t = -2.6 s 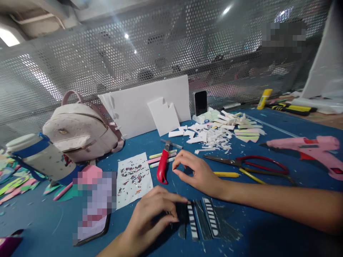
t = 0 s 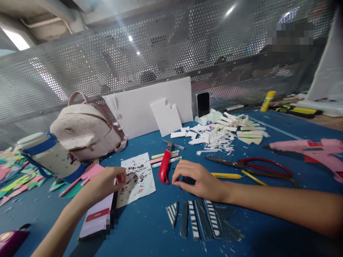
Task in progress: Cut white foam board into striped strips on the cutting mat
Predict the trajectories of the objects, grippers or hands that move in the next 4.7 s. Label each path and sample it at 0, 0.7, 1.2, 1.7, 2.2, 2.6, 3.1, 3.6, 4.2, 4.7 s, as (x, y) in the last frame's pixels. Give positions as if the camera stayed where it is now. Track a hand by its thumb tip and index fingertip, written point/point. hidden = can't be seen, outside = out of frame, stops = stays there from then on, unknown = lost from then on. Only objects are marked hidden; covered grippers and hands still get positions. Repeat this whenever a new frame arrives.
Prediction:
tiny dark rhinestone sticker: hidden hidden hidden hidden (168, 193) (172, 192) (173, 192) (172, 195) (173, 196) (176, 202)
left hand: (122, 183)/(123, 185) (126, 183)/(127, 187) (124, 184)/(127, 187) (128, 177)/(127, 179) (167, 192)/(164, 192) (168, 194)/(163, 186) (169, 195)/(163, 185) (168, 196)/(163, 186) (171, 196)/(167, 186) (174, 200)/(170, 188)
right hand: (175, 183)/(175, 186) (175, 183)/(175, 186) (175, 183)/(175, 185) (175, 183)/(175, 186) (177, 181)/(178, 184) (180, 186)/(180, 189) (179, 189)/(180, 190) (180, 188)/(180, 191) (177, 193)/(176, 195) (177, 189)/(177, 191)

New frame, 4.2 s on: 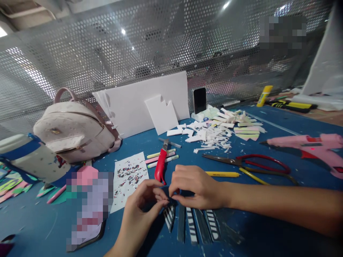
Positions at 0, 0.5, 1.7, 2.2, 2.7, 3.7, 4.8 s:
tiny dark rhinestone sticker: (169, 199) (172, 205) (170, 203) (172, 204) (172, 205) (173, 208) hidden
left hand: (167, 199)/(162, 188) (171, 203)/(165, 191) (166, 202)/(162, 192) (167, 204)/(163, 194) (167, 204)/(163, 193) (170, 208)/(165, 197) (167, 203)/(171, 202)
right hand: (173, 196)/(173, 198) (174, 192)/(174, 193) (174, 192)/(173, 192) (178, 198)/(178, 200) (177, 200)/(178, 202) (176, 202)/(176, 206) (174, 178)/(175, 180)

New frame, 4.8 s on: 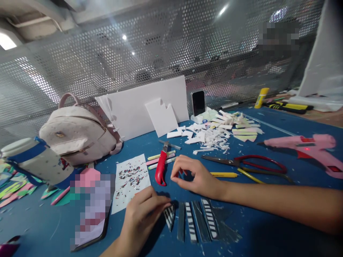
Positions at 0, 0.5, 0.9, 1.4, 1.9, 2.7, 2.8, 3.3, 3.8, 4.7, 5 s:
left hand: (167, 202)/(170, 202) (177, 225)/(182, 224) (174, 220)/(180, 220) (174, 214)/(178, 215) (170, 209)/(174, 211) (146, 184)/(151, 181) (131, 176)/(134, 174) (123, 183)/(123, 186) (122, 183)/(123, 187) (154, 195)/(155, 199) (157, 197)/(158, 201)
right hand: (173, 178)/(175, 180) (176, 171)/(177, 173) (176, 169)/(174, 169) (171, 172)/(172, 174) (171, 186)/(174, 190) (173, 191)/(171, 195) (173, 190)/(172, 194) (172, 191)/(171, 194) (171, 192)/(172, 194) (172, 188)/(173, 190) (173, 190)/(173, 191)

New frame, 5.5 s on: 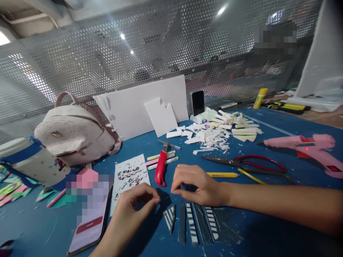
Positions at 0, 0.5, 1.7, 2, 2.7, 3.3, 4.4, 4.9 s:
tiny dark rhinestone sticker: (161, 201) (161, 201) (164, 203) (165, 201) (163, 189) hidden hidden hidden
left hand: (158, 198)/(159, 203) (158, 199)/(159, 204) (162, 202)/(163, 206) (163, 202)/(164, 203) (155, 193)/(162, 193) (165, 206)/(174, 208) (158, 194)/(160, 195) (164, 204)/(167, 209)
right hand: (175, 193)/(175, 195) (175, 192)/(174, 195) (173, 196)/(173, 198) (173, 196)/(173, 198) (173, 198)/(165, 187) (174, 186)/(169, 190) (172, 202)/(168, 195) (173, 200)/(171, 198)

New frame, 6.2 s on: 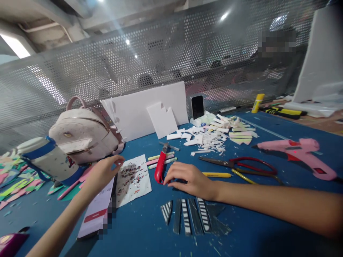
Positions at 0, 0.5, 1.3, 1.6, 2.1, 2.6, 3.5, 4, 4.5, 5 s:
tiny dark rhinestone sticker: hidden hidden (163, 183) (162, 187) (162, 185) (162, 184) (169, 191) (168, 189) (168, 188) (163, 185)
left hand: (123, 165)/(125, 163) (123, 165)/(123, 167) (159, 184)/(158, 178) (159, 185)/(157, 176) (159, 185)/(156, 177) (159, 184)/(158, 180) (165, 190)/(171, 192) (164, 190)/(170, 192) (164, 189)/(169, 191) (159, 186)/(158, 179)
right hand: (168, 187)/(166, 186) (169, 189)/(165, 189) (170, 182)/(170, 184) (171, 182)/(171, 185) (173, 173)/(165, 176) (171, 181)/(163, 182) (170, 181)/(164, 183) (169, 189)/(162, 179) (165, 175)/(168, 178) (166, 180)/(166, 181)

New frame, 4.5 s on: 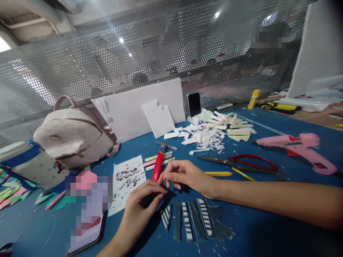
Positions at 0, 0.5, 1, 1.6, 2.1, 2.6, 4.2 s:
tiny dark rhinestone sticker: (167, 192) (161, 188) (162, 190) (163, 193) (163, 194) (163, 194) (161, 191)
left hand: (162, 193)/(168, 195) (157, 189)/(156, 182) (158, 193)/(157, 187) (159, 192)/(156, 184) (160, 193)/(156, 184) (159, 193)/(156, 185) (156, 190)/(155, 197)
right hand: (163, 178)/(167, 182) (164, 184)/(164, 185) (167, 187)/(166, 189) (169, 191)/(171, 193) (170, 191)/(172, 193) (170, 190)/(173, 194) (175, 174)/(173, 176)

